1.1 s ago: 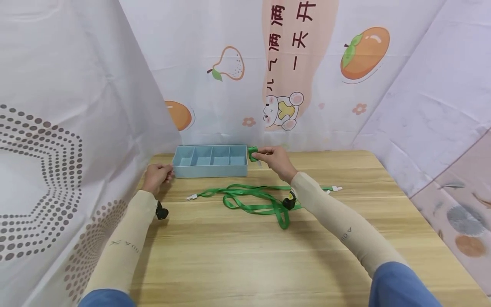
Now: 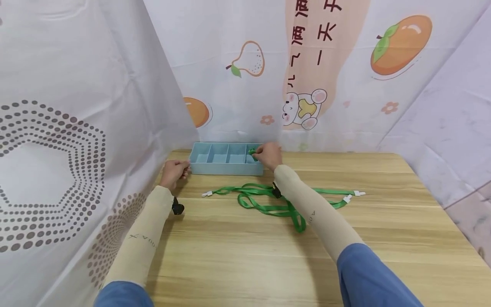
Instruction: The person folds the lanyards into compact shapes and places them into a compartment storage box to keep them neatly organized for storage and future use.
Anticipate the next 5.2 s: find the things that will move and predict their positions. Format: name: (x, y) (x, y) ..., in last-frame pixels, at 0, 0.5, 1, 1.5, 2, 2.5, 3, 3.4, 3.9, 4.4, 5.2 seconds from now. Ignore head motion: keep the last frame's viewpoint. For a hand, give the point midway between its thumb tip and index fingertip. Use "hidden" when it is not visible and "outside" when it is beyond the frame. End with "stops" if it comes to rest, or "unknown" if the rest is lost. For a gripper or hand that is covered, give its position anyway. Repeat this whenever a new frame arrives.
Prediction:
left hand: (186, 163) (186, 163) (185, 163) (185, 164) (186, 163) (186, 164) (185, 164) (188, 167) (210, 176) (232, 191) (238, 203)
right hand: (252, 156) (252, 161) (255, 159) (250, 161) (254, 155) (272, 160) (286, 177) (298, 191) (311, 201) (323, 207) (354, 194)

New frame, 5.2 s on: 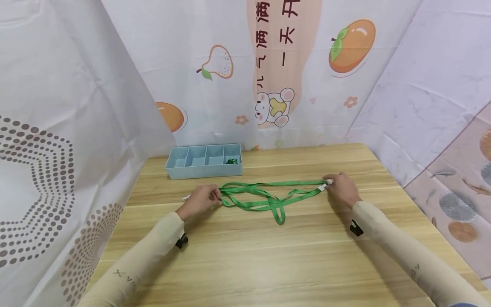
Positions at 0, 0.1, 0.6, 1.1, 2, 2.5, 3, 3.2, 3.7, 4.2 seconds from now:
green lanyard with white clip: (272, 184) (272, 184) (274, 185) (276, 185) (280, 178) (285, 170) (285, 163) (287, 163) (285, 162) (282, 161)
left hand: (218, 203) (218, 203) (220, 200) (223, 194) (282, 158) (292, 159) (284, 171) (284, 168) (285, 157) (282, 165)
right hand: (325, 184) (326, 184) (330, 188) (329, 183) (301, 145) (296, 132) (304, 103) (304, 98) (295, 98) (294, 96)

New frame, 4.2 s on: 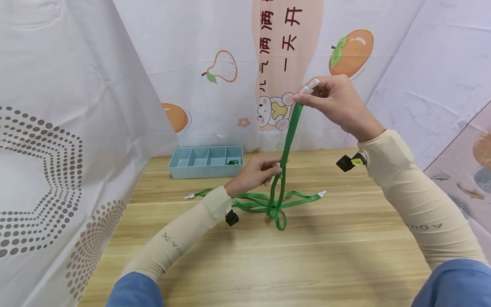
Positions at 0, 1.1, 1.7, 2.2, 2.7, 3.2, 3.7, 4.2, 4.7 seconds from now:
green lanyard with white clip: (284, 160) (288, 161) (286, 162) (288, 163) (292, 159) (294, 162) (279, 165) (279, 160) (274, 161)
left hand: (283, 165) (282, 178) (280, 180) (280, 178) (290, 170) (291, 174) (286, 158) (283, 140) (283, 137)
right hand: (296, 99) (316, 90) (318, 94) (320, 93) (314, 91) (319, 100) (301, 149) (277, 174) (268, 181)

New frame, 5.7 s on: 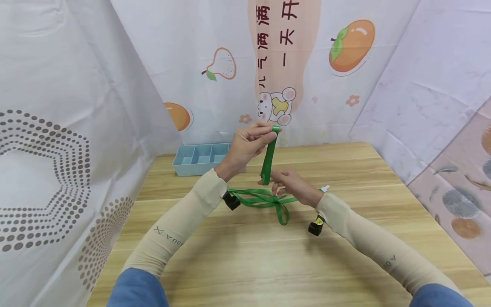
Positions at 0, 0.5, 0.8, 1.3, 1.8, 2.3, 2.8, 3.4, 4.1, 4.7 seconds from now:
green lanyard with white clip: (269, 157) (271, 157) (271, 157) (268, 153) (268, 154) (271, 154) (270, 157) (270, 158) (271, 159) (279, 150)
left hand: (276, 132) (274, 131) (272, 131) (265, 123) (266, 125) (271, 130) (273, 133) (271, 132) (260, 132) (275, 153)
right hand: (263, 175) (264, 182) (268, 181) (270, 179) (270, 179) (274, 152) (269, 157) (269, 159) (271, 159) (278, 138)

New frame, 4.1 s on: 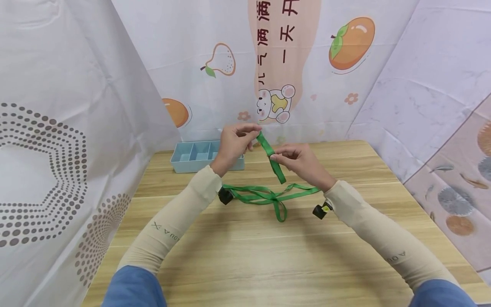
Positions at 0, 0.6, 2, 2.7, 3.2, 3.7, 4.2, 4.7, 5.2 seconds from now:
green lanyard with white clip: (271, 156) (279, 147) (279, 145) (278, 146) (280, 150) (280, 151) (279, 152) (278, 159) (278, 160)
left hand: (260, 129) (275, 151) (279, 148) (282, 160) (281, 161) (281, 161) (279, 163) (276, 161) (275, 159)
right hand: (270, 157) (278, 136) (275, 129) (275, 129) (280, 129) (280, 133) (276, 151) stops

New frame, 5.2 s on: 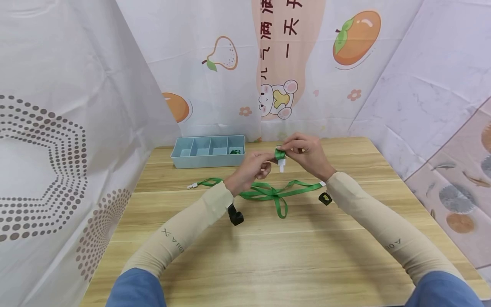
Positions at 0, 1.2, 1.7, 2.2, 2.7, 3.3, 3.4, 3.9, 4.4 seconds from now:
green lanyard with white clip: (280, 157) (278, 156) (275, 158) (272, 160) (271, 167) (271, 171) (271, 170) (274, 173) (273, 175)
left hand: (277, 156) (279, 160) (275, 163) (271, 165) (246, 155) (208, 153) (204, 152) (183, 152) (169, 155)
right hand: (281, 150) (279, 149) (276, 161) (273, 163) (271, 169) (272, 173) (273, 174) (275, 177) (275, 178)

